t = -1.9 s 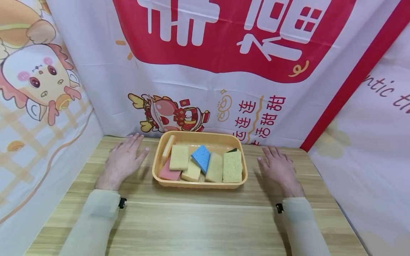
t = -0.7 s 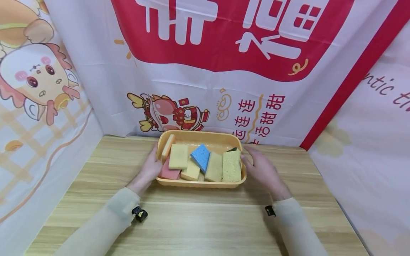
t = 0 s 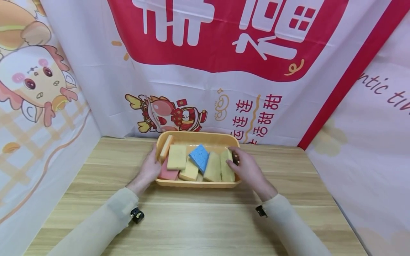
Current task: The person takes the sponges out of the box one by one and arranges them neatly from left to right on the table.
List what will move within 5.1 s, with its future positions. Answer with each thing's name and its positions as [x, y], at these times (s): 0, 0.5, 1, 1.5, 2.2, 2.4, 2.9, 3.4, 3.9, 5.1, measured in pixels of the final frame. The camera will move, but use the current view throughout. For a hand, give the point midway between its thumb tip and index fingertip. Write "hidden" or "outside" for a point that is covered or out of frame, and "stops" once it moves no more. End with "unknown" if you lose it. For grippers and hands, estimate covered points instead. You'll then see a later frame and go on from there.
orange plastic tray: [199, 159] [200, 159] [200, 159] [184, 158] [181, 158] [181, 157] [181, 157] [181, 158] hidden [181, 158]
pale yellow sponge: [227, 165] [233, 157] [245, 149] [249, 149] [237, 141] [233, 142] [229, 144] [229, 147] [231, 149] [234, 149]
left hand: [154, 151] [154, 152] [153, 151] [139, 151] [135, 151] stops
right hand: [224, 154] [235, 144] [247, 136] [248, 136] [236, 140] [232, 141] [227, 144] [226, 151] [224, 146] [190, 159]

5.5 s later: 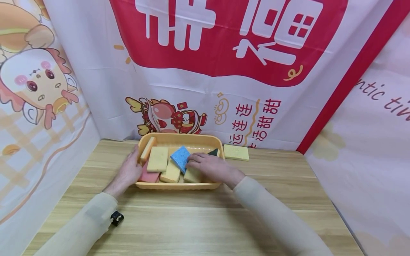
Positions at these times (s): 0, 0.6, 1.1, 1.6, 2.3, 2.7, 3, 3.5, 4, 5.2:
tan yellow sponge: [193, 174] [194, 172] [199, 163] [211, 152] [231, 149] [241, 150] [247, 150] [253, 150] stops
right hand: [190, 167] [191, 165] [197, 159] [211, 150] [230, 148] [240, 148] [245, 149] [251, 150] [254, 154] [250, 152]

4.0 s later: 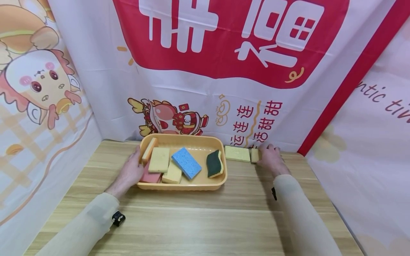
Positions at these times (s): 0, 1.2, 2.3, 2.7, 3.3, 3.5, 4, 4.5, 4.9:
right hand: [255, 155] [251, 153] [222, 150] [212, 158] [207, 172] [208, 173] [209, 172] [206, 171] [203, 163]

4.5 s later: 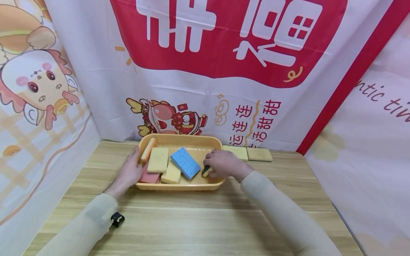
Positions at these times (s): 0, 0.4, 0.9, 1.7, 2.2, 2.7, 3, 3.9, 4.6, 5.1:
green and yellow scouring sponge: [207, 170] [206, 169] [205, 163] [218, 147] [233, 143] [247, 145] [253, 146] [271, 149] [278, 153] [278, 154]
right hand: [205, 171] [202, 163] [207, 158] [220, 146] [235, 143] [247, 145] [253, 146] [271, 151] [281, 152] [281, 153]

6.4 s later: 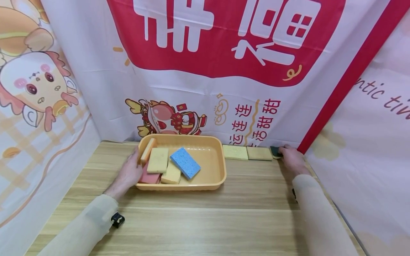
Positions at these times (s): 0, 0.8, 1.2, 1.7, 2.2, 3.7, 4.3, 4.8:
blue sponge: [185, 163] [185, 163] [185, 163] [185, 163] [185, 163] [180, 158] [186, 154] [199, 149]
right hand: [278, 156] [264, 149] [247, 147] [227, 148] [210, 152] [180, 163] [189, 157] [201, 150]

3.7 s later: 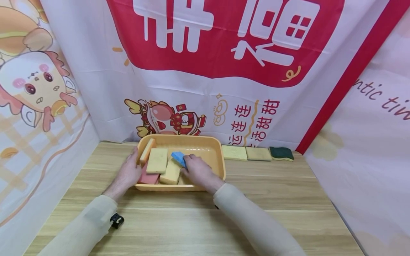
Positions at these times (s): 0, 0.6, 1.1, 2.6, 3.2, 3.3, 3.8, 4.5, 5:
blue sponge: [179, 159] [185, 155] [198, 149] [235, 154] [234, 161] [234, 162] [233, 165] stops
right hand: [179, 164] [188, 157] [200, 150] [236, 157] [234, 162] [234, 162] [234, 164] [233, 166] [230, 169]

